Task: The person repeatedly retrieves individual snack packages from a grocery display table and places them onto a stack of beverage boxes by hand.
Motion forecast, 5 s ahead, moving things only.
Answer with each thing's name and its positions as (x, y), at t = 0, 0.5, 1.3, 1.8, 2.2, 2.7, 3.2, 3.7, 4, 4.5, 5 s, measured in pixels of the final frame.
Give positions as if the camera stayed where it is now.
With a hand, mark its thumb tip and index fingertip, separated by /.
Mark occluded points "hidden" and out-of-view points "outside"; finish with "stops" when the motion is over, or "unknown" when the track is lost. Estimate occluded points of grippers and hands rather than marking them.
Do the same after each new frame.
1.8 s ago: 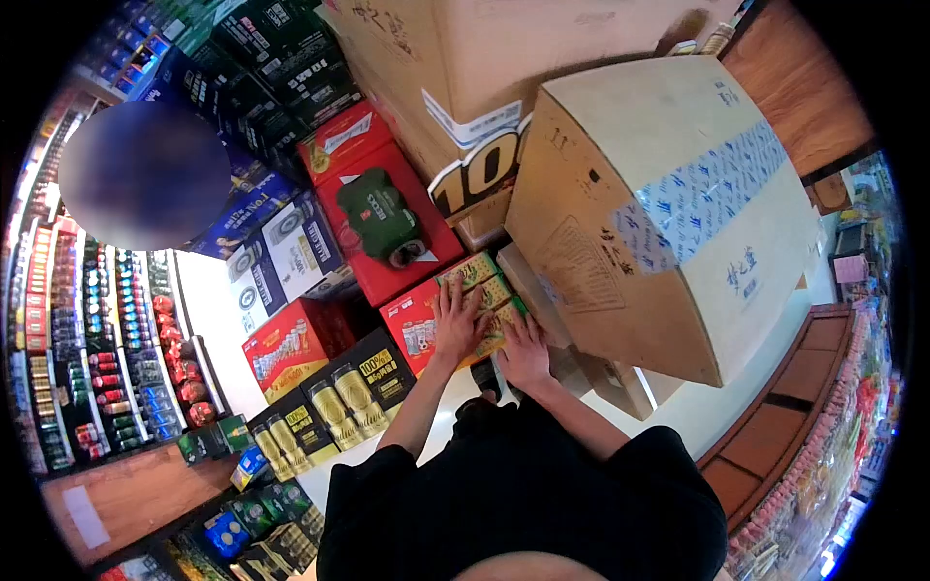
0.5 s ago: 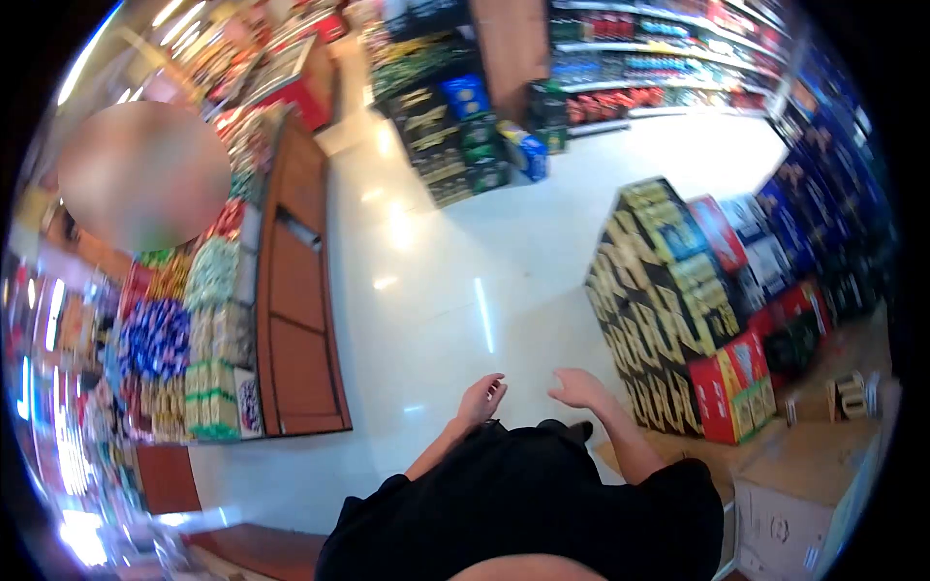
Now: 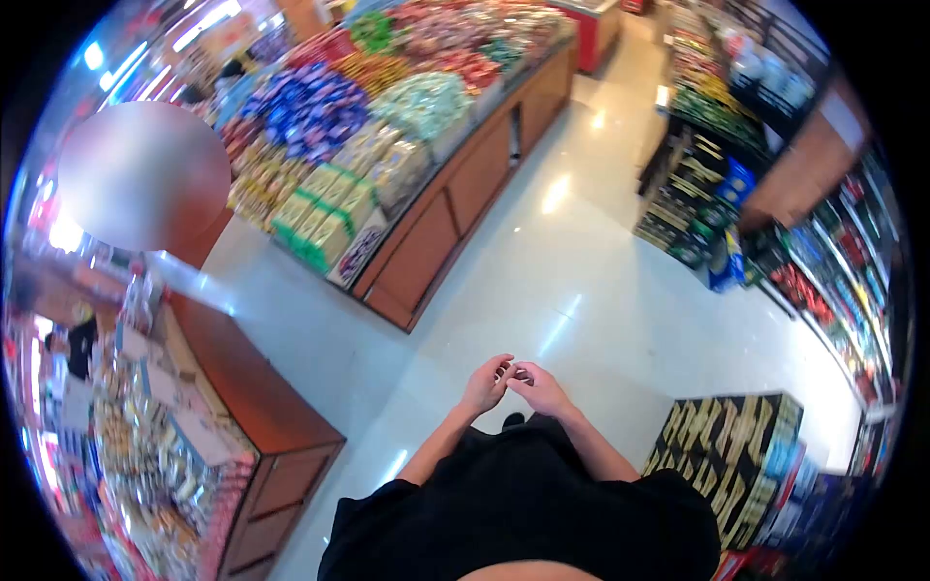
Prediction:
green and yellow cracker packet: hidden (355, 200) (355, 200) (337, 193) (392, 189) (562, 288) (659, 416) (728, 530) (724, 552) outside outside
left hand: (513, 370)/(511, 360) (421, 302)/(429, 305) (337, 201)/(322, 204) (343, 199)/(336, 199) (382, 204)/(378, 196) (536, 296)/(541, 282) (644, 410)/(653, 402) (726, 511)/(734, 504) (721, 533)/(731, 527) (739, 562)/(747, 555) (739, 562)/(746, 556)
right hand: (511, 382)/(511, 368) (413, 298)/(414, 294) (350, 186)/(355, 177) (342, 181)/(349, 171) (407, 189)/(414, 182) (568, 313)/(578, 312) (638, 430)/(646, 441) (705, 541)/(704, 549) (702, 557)/(700, 564) outside outside

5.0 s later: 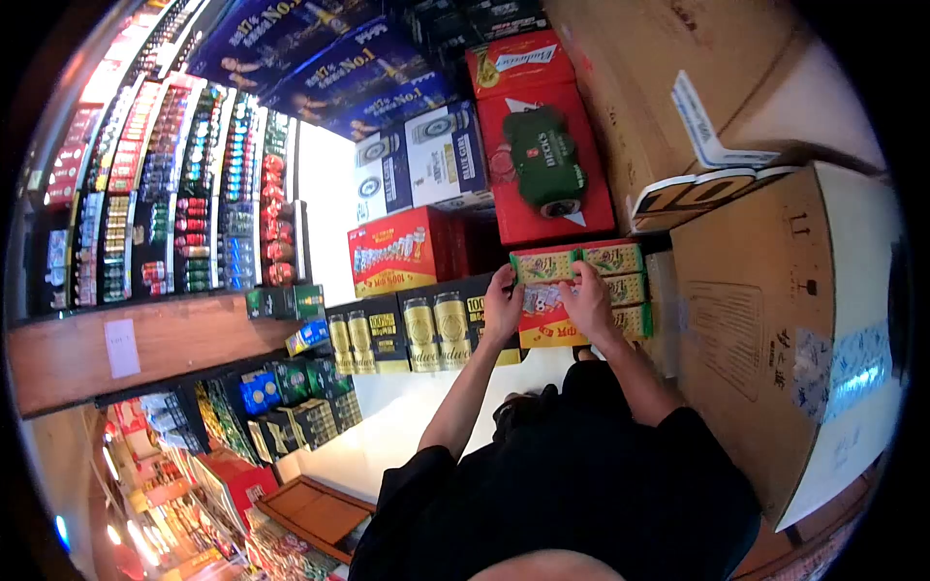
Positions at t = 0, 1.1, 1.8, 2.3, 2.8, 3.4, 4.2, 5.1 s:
green and yellow cracker packet: hidden hidden outside outside outside outside outside (451, 558)
left hand: (522, 285)/(509, 265) (459, 530)/(452, 524) outside outside outside outside outside (448, 575)/(425, 569)
right hand: (564, 282)/(576, 264) (456, 537)/(453, 525) outside outside outside outside outside (463, 562)/(465, 558)

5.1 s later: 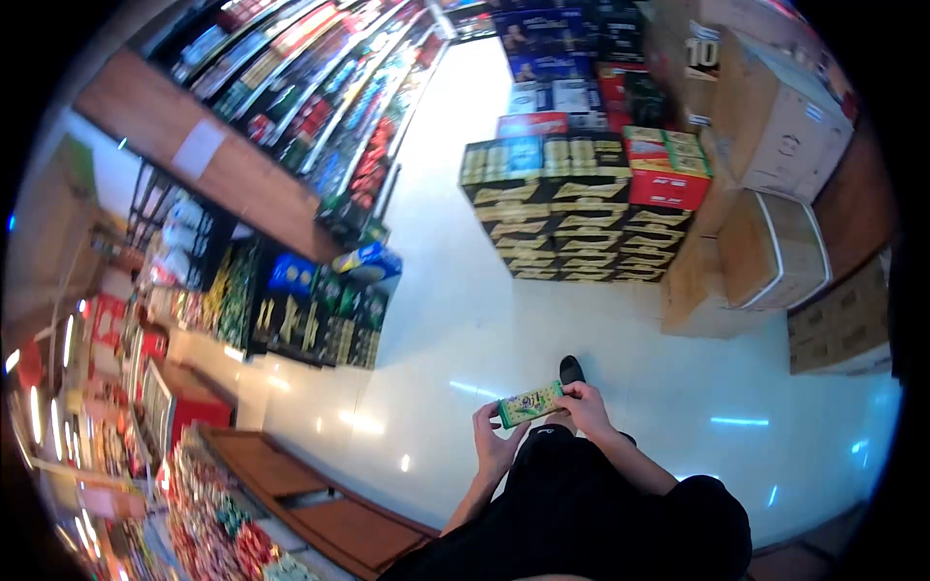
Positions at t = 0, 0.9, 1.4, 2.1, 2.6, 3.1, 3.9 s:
green and yellow cracker packet: (530, 404) (636, 180) (645, 155) stops
left hand: (526, 424)/(495, 402) (627, 176)/(615, 169) (637, 153)/(628, 150) (632, 155)/(620, 154) (581, 311)/(571, 316) (557, 457)/(554, 457) outside
right hand: (557, 397)/(558, 393) (655, 182)/(657, 183) (662, 147)/(666, 147) (657, 149)/(659, 145) (600, 246)/(590, 234) (565, 435)/(534, 428) outside

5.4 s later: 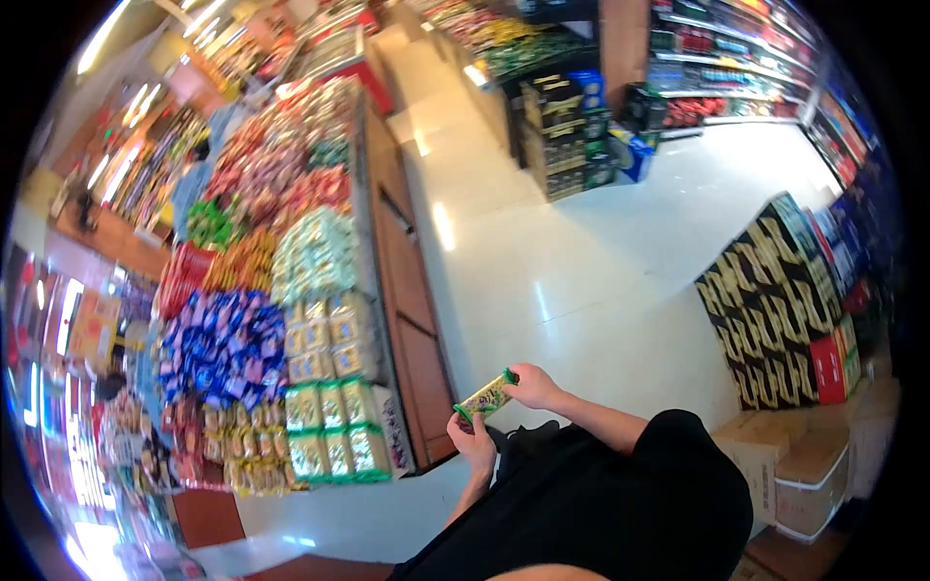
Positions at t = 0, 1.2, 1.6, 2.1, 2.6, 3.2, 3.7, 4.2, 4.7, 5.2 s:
green and yellow cracker packet: (485, 398) (799, 338) (826, 347) (834, 346) stops
left hand: (476, 414)/(461, 413) (806, 325)/(804, 314) (832, 332)/(832, 324) (838, 340)/(834, 329) (843, 339)/(840, 324) (825, 332)/(816, 327) (749, 343)/(741, 345) (666, 389)/(661, 382) (518, 426)/(514, 426) (381, 465)/(385, 476)
right hand: (507, 387)/(513, 382) (811, 351)/(812, 353) (836, 363)/(835, 366) (847, 355)/(846, 361) (853, 351)/(853, 354) (845, 328)/(845, 326) (774, 337)/(767, 323) (669, 395)/(656, 386) (519, 430)/(501, 417) (399, 438)/(395, 426)

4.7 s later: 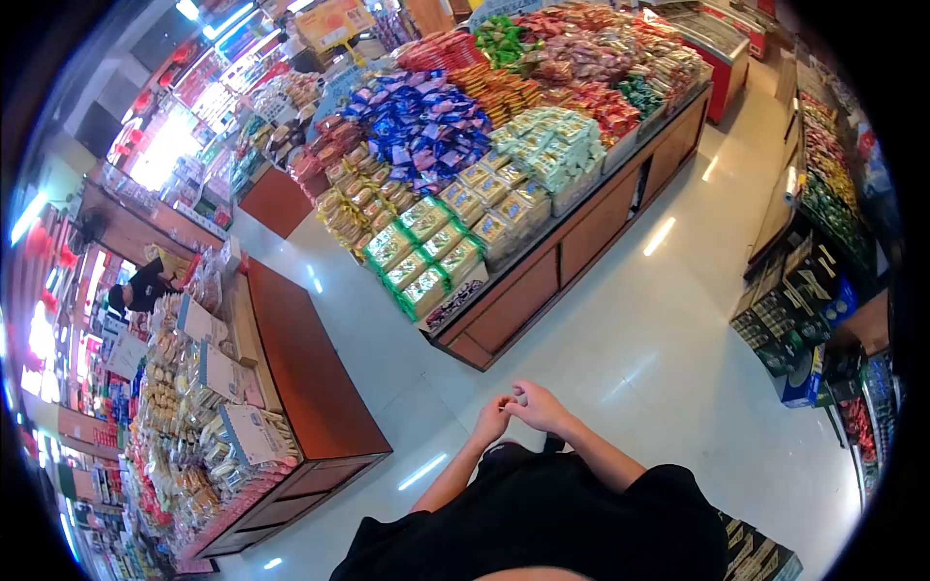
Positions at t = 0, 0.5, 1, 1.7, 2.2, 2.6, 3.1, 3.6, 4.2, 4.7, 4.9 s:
green and yellow cracker packet: (423, 288) (423, 288) (422, 287) (505, 327) (656, 489) (662, 559) outside outside outside outside outside
left hand: (513, 404)/(513, 401) (420, 309)/(412, 317) (414, 297)/(408, 308) (479, 317)/(475, 323) (652, 467)/(650, 462) (676, 552)/(678, 544) outside outside outside outside outside
right hand: (509, 407)/(514, 386) (450, 311)/(459, 301) (430, 277)/(440, 272) (526, 331)/(534, 326) (661, 519)/(669, 522) (649, 578)/outside outside outside outside unknown

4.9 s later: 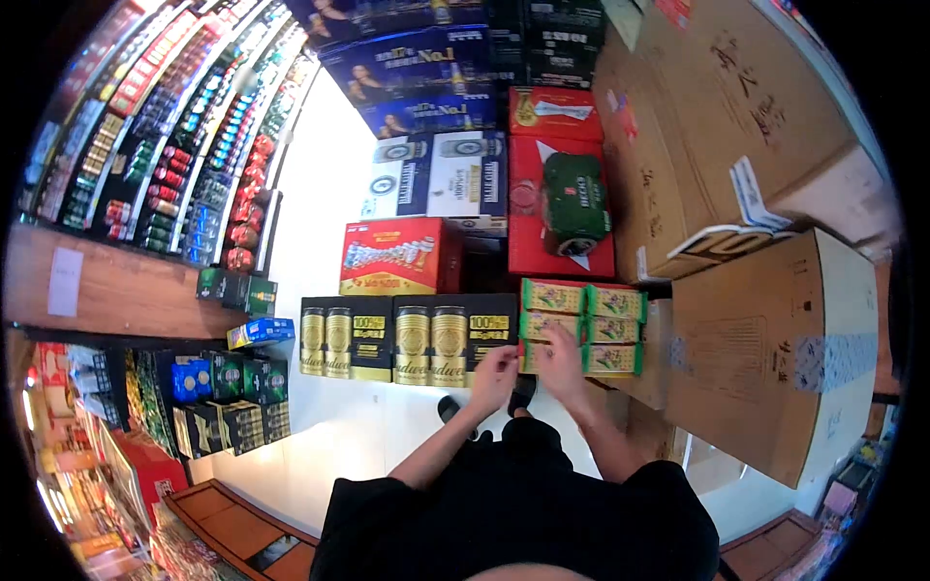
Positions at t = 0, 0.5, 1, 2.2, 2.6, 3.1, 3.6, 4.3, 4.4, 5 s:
left hand: (515, 362)/(514, 350) (326, 334)/(308, 330) (326, 336)/(310, 329) (325, 337)/(309, 330) (326, 337)/(309, 330) (325, 338)/(309, 331) (324, 335)/(308, 329) (397, 439)/(390, 438) (431, 486)/(427, 493) (465, 564)/(473, 562)
right hand: (539, 348)/(545, 331) (450, 357)/(459, 335) (451, 356)/(457, 337) (449, 356)/(454, 336) (448, 356)/(454, 336) (448, 357)/(453, 336) (451, 357)/(457, 335) (453, 359)/(460, 339) (454, 358)/(461, 339) (363, 449)/(366, 444)

